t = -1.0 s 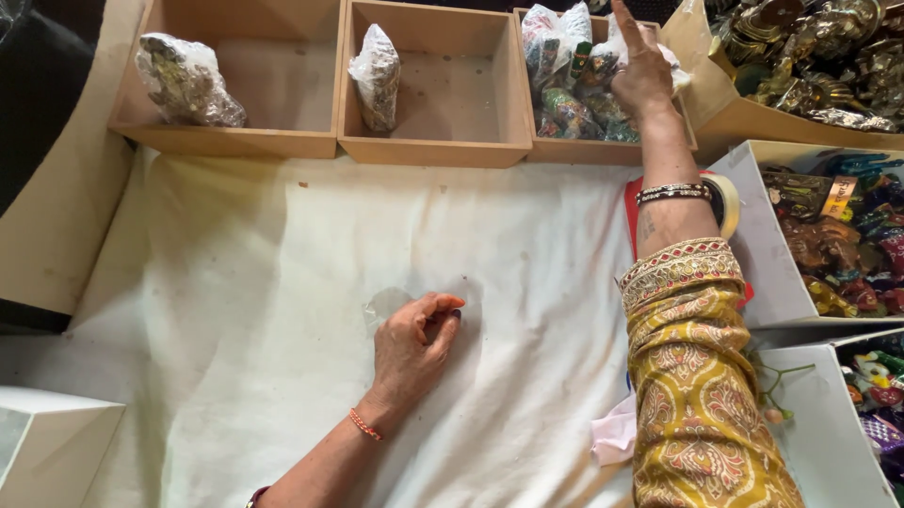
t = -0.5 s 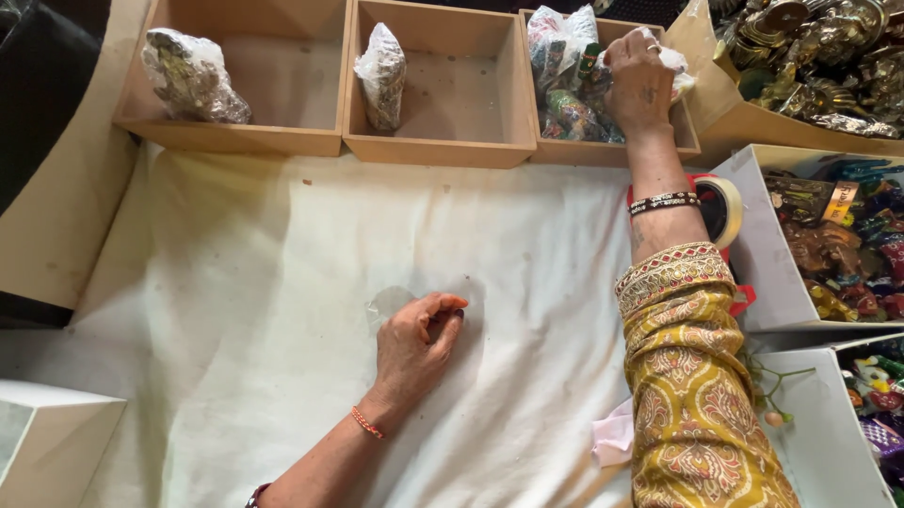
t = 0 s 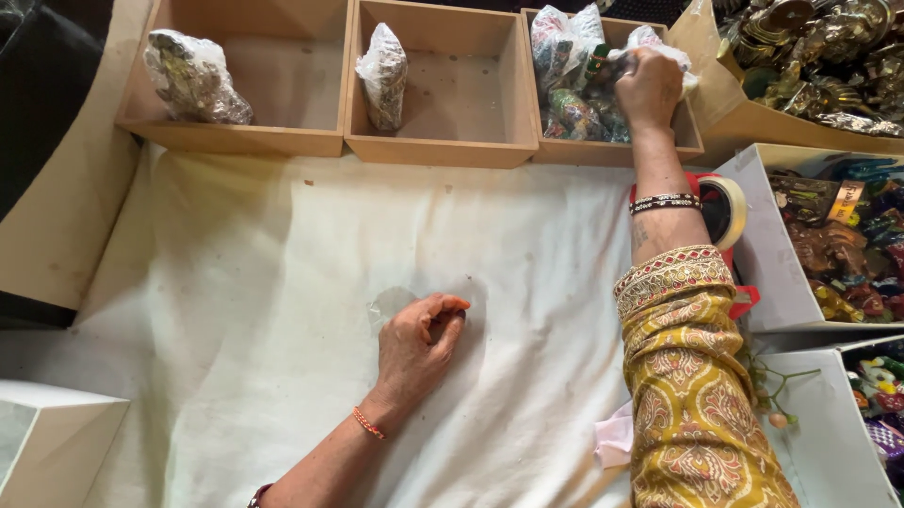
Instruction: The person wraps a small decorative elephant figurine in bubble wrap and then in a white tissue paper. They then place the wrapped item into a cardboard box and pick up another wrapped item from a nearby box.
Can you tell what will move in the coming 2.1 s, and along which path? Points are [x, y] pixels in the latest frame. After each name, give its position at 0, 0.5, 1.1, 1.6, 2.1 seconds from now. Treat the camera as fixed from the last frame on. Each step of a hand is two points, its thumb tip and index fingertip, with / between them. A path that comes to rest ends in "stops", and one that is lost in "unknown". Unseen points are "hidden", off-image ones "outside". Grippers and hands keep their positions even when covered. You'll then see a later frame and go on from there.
white wrapped figurine bundle: [661, 56] [673, 64] [676, 65] [641, 68] [641, 68]
right hand: [635, 59]/[624, 52] [623, 61]/[624, 58] [619, 67]/[622, 60] [669, 95]/[660, 86] [670, 103]/[663, 94]

